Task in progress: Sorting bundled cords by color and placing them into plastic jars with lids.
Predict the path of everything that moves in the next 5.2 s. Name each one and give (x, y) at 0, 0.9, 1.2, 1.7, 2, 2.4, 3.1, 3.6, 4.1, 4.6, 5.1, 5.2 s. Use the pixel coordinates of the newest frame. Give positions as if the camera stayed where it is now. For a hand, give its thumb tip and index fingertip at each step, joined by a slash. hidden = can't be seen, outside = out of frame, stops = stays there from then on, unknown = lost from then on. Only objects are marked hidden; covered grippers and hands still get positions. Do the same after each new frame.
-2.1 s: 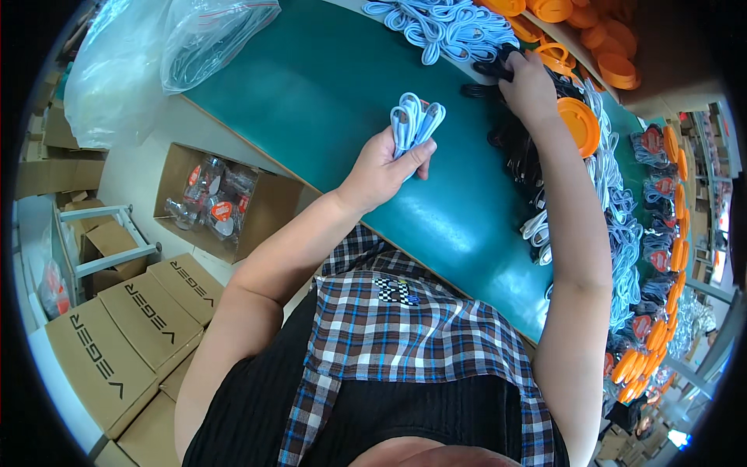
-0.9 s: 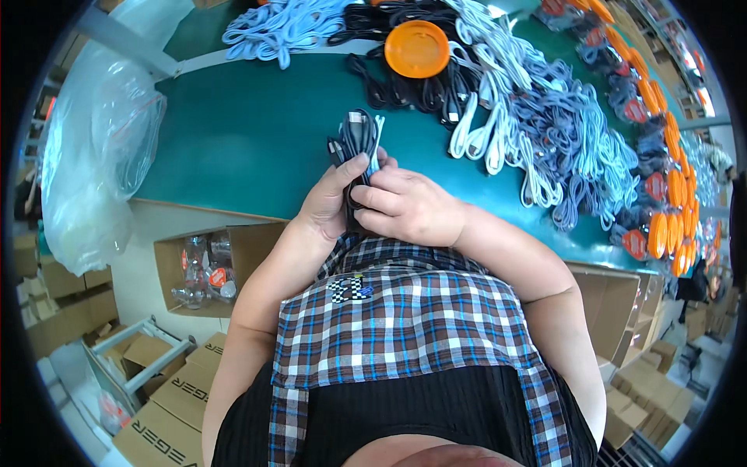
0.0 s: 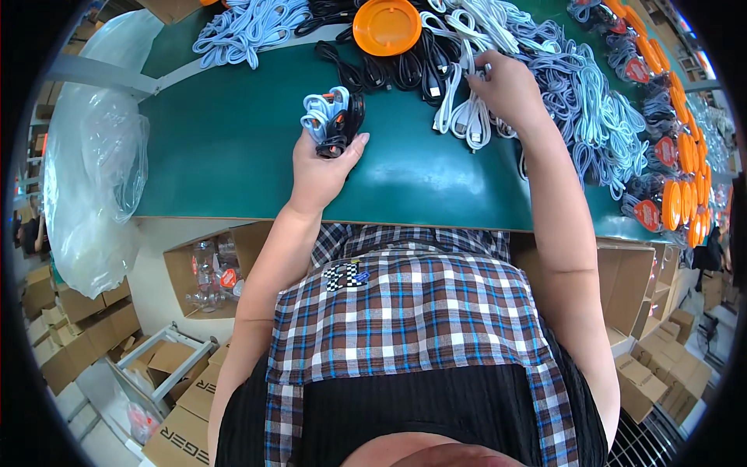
bunch of bundled cords: (331, 119) (333, 121) (347, 144) (384, 141) (352, 107) (372, 107) (372, 112) (390, 106) (450, 142) (400, 98) (401, 110) (401, 110)
black cord bundle: (345, 126) (347, 128) (349, 147) (359, 150) (349, 123) (376, 120) (375, 125) (365, 117) hidden hidden hidden hidden
white cord bundle: (473, 114) (497, 120) (488, 104) (393, 133) (370, 100) (385, 102) (384, 109) (397, 106) (471, 136) (408, 76) (408, 89) (408, 92)
gray-blue cord bundle: hidden hidden hidden hidden hidden hidden (552, 106) (600, 78) (441, 143) (409, 116) (410, 128) (410, 130)
aqua cord bundle: hidden hidden hidden hidden hidden hidden hidden hidden hidden (594, 115) (566, 98) (556, 111)
left hand: (361, 141)/(345, 120) (363, 143)/(349, 127) (363, 150)/(377, 132) (394, 159)/(401, 130) (388, 136)/(378, 102) (394, 136)/(391, 114) (397, 137)/(391, 112) (408, 126)/(410, 107) (444, 154)/(458, 144) (424, 131)/(421, 99) (421, 140)/(424, 110) (421, 141)/(423, 110)
right hand: (471, 80)/(481, 65) (499, 109)/(501, 85) (501, 107)/(502, 81) (419, 208)/(403, 196) (530, 174)/(522, 156) (590, 109)/(583, 84) (566, 117)/(554, 87) (625, 92)/(623, 86) (453, 214)/(447, 205) (592, 108)/(598, 104) (571, 113)/(580, 107) (570, 119)/(576, 105)

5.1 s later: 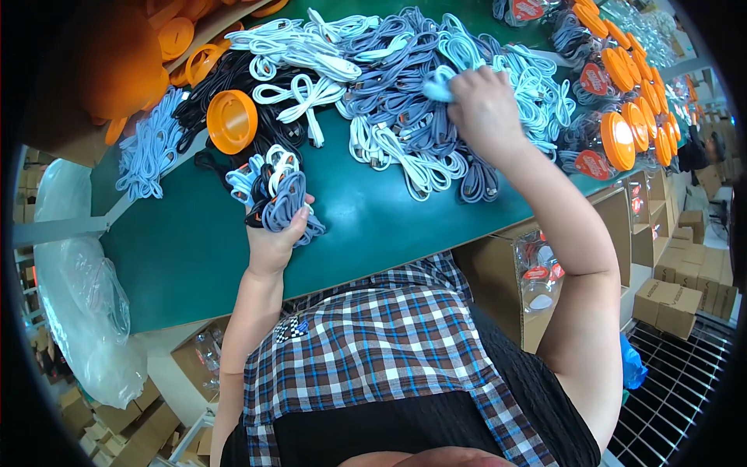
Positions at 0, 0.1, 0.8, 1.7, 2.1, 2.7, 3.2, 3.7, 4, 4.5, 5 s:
bunch of bundled cords: (273, 193) (273, 193) (267, 187) (332, 267) (302, 203) (266, 176) (235, 185) (223, 199) (227, 176) (262, 215) (225, 220)
aqua cord bundle: (444, 86) (433, 108) (511, 74) (339, 239) (321, 185) (281, 156) (240, 152) hidden hidden hidden hidden
clear plastic jar: hidden hidden hidden hidden hidden (534, 289) (585, 258) (290, 255) (282, 250) (296, 257) (247, 260)
left hand: (303, 211)/(293, 182) (302, 212)/(292, 183) (291, 209)/(286, 174) (323, 285)/(315, 208) (320, 245)/(301, 195) (287, 203)/(277, 179) (266, 203)/(256, 184) (266, 236)/(193, 175) (271, 227)/(188, 154) (275, 235)/(209, 180) (275, 238)/(208, 199)
right hand: (455, 100)/(463, 87) (453, 108)/(453, 90) (515, 85)/(504, 64) (356, 266)/(338, 254) (466, 232)/(460, 201) (545, 305)/(525, 278) (587, 297)/(600, 215) (298, 268)/(253, 196) (279, 272)/(239, 206) (277, 276)/(243, 218) (234, 295)/(165, 183)

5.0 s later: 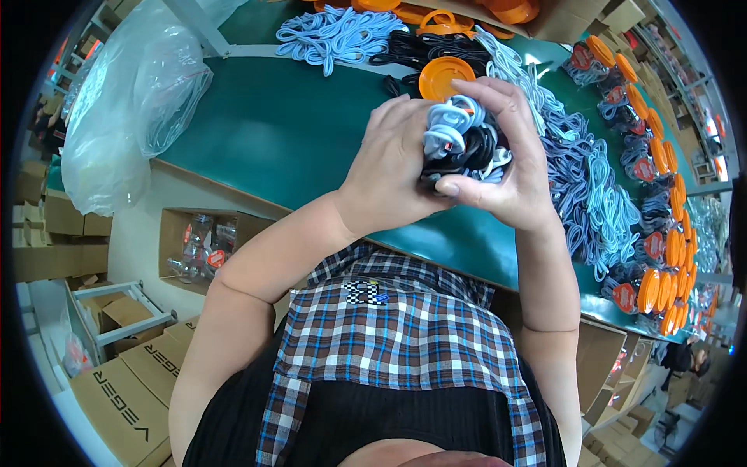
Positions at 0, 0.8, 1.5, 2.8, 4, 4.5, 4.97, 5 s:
bunch of bundled cords: (465, 142) (418, 168) (369, 142) (397, 147) hidden (375, 166) (458, 172) (465, 173)
clear plastic jar: (449, 181) (417, 171) (367, 146) (393, 148) (355, 158) (407, 173) (487, 174) (493, 174)
orange jar lid: (446, 79) (446, 79) (446, 79) (398, 69) (375, 140) (455, 149) (554, 181) (564, 181)
left hand: (456, 186)/(454, 117) (423, 213)/(411, 124) (388, 200)/(372, 109) (393, 190)/(398, 144) (380, 189)/(388, 115) (408, 195)/(392, 96) (463, 213)/(478, 110) (469, 214)/(483, 109)
right hand: (432, 195)/(460, 77) (408, 198)/(402, 159) (367, 181)/(367, 151) (418, 90)/(418, 73) (364, 152)/(355, 114) (400, 179)/(402, 96) (490, 217)/(489, 119) (492, 215)/(501, 118)

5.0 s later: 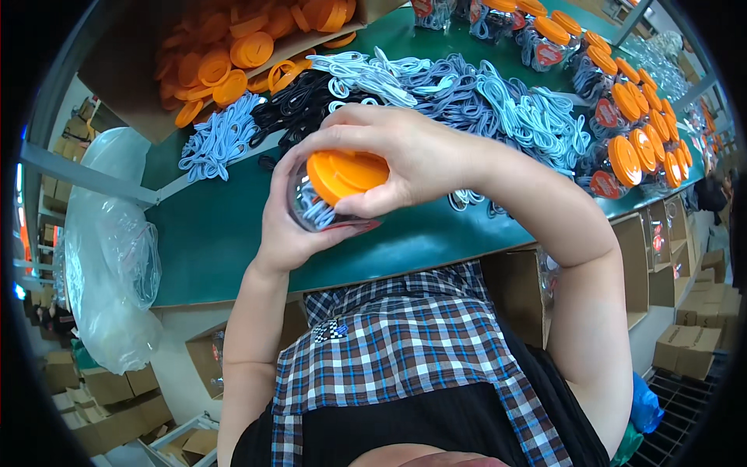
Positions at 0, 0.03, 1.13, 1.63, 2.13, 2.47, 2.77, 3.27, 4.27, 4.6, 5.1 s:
bunch of bundled cords: (315, 210) (318, 208) (358, 156) (446, 27) (465, 34) hidden hidden hidden hidden hidden hidden
clear plastic jar: (324, 201) (326, 198) (370, 155) (449, 21) (462, 25) (455, 27) stops
orange jar lid: (348, 175) (351, 169) (397, 124) outside outside (465, 5) stops
bunch of bundled cords: hidden hidden hidden hidden hidden hidden (226, 138) (222, 137) (240, 157) (260, 207) (219, 204)
left hand: (354, 233)/(312, 144) (356, 231)/(315, 142) (397, 189)/(362, 97) (307, 145)/(288, 119) (291, 197)/(284, 178) (241, 196)/(230, 187) (238, 196)/(228, 189) (236, 194)/(230, 184) (228, 189)/(224, 182) (255, 195)/(267, 184) (223, 192)/(226, 186)
right hand: (357, 228)/(301, 157) (358, 226)/(304, 151) (389, 168)/(358, 109) (449, 4)/outside (451, 10)/outside (283, 107)/(265, 104) (236, 133)/(222, 134) (232, 125)/(216, 130) (243, 134)/(233, 142) (247, 184)/(240, 187) (301, 159)/(312, 144)

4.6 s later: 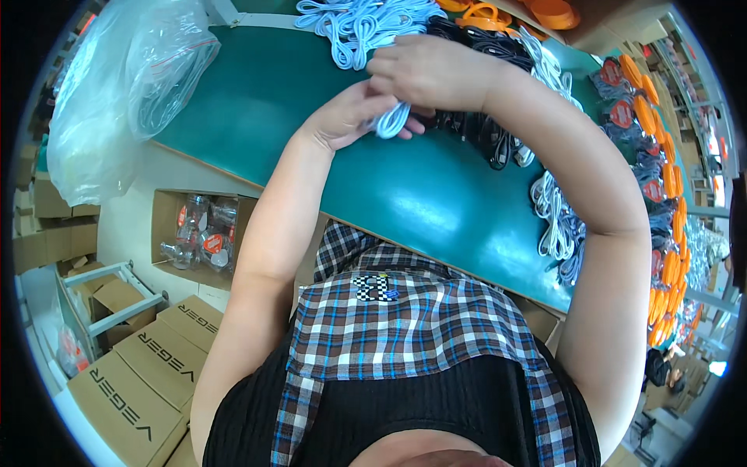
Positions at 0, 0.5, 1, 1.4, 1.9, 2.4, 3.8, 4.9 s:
bunch of bundled cords: (391, 117) (335, 74) (343, 73) (432, 205) (431, 142) (423, 148) (469, 225) (464, 172)
black cord bundle: (436, 98) (438, 98) (419, 113) (448, 184) (454, 146) (445, 147) (481, 233) (468, 176)
white cord bundle: (536, 128) (536, 128) (536, 128) (536, 128) (528, 119) (529, 118) (498, 222) (487, 167)
left hand: (402, 103)/(417, 100) (354, 66)/(359, 63) (370, 78)/(369, 68) (422, 181)/(451, 167) (441, 162)/(451, 128) (439, 170)/(442, 150) (456, 216)/(484, 199) (474, 198)/(488, 186)
right hand: (394, 81)/(384, 78) (447, 100)/(468, 97) (417, 141)/(423, 125) (429, 211)/(425, 183) (543, 133)/(542, 119) (526, 142)/(535, 138) (532, 241)/(523, 241) (584, 196)/(579, 208)

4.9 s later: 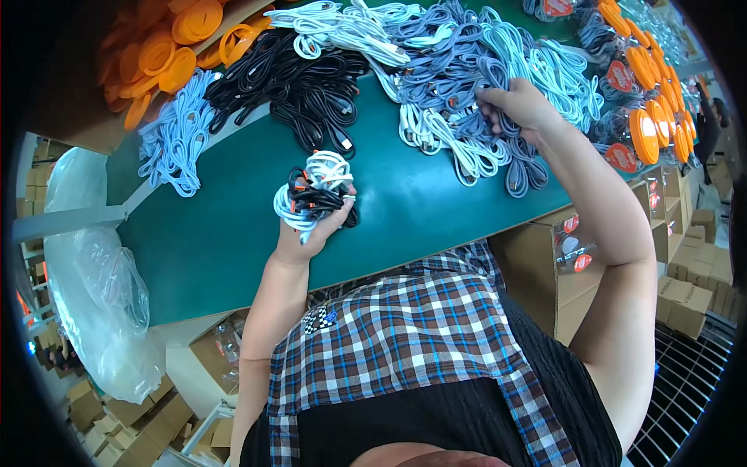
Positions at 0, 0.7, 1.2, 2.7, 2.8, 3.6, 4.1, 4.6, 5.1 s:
bunch of bundled cords: (315, 194) (352, 219) (412, 233) (334, 173) (334, 173) (357, 204) (415, 226) (346, 164) (353, 169)
black cord bundle: (315, 198) (357, 223) (431, 247) (337, 184) (337, 185) hidden hidden hidden hidden
white cord bundle: (329, 170) (368, 200) (423, 225) (330, 155) (329, 156) hidden hidden hidden hidden
gray-blue cord bundle: (500, 114) (519, 116) (416, 189) (354, 137) (354, 138) hidden hidden (372, 131) (374, 130)
aqua cord bundle: hidden hidden (541, 70) (514, 42) (512, 44) (371, 236) (475, 267) (408, 181) (404, 172)
left hand: (346, 204)/(345, 184) (361, 210)/(357, 195) (402, 213)/(404, 202) (363, 193)/(353, 160) (364, 194)/(354, 161) (343, 181)/(380, 167) (420, 211)/(428, 173) (368, 186)/(359, 147) (383, 193)/(381, 170)
right hand: (472, 83)/(480, 98) (500, 110)/(493, 102) (417, 213)/(423, 217) (513, 53)/(522, 38) (513, 58)/(521, 43) (381, 180)/(363, 175) (386, 171)/(381, 175) (580, 234)/(578, 227) (564, 235)/(566, 221)

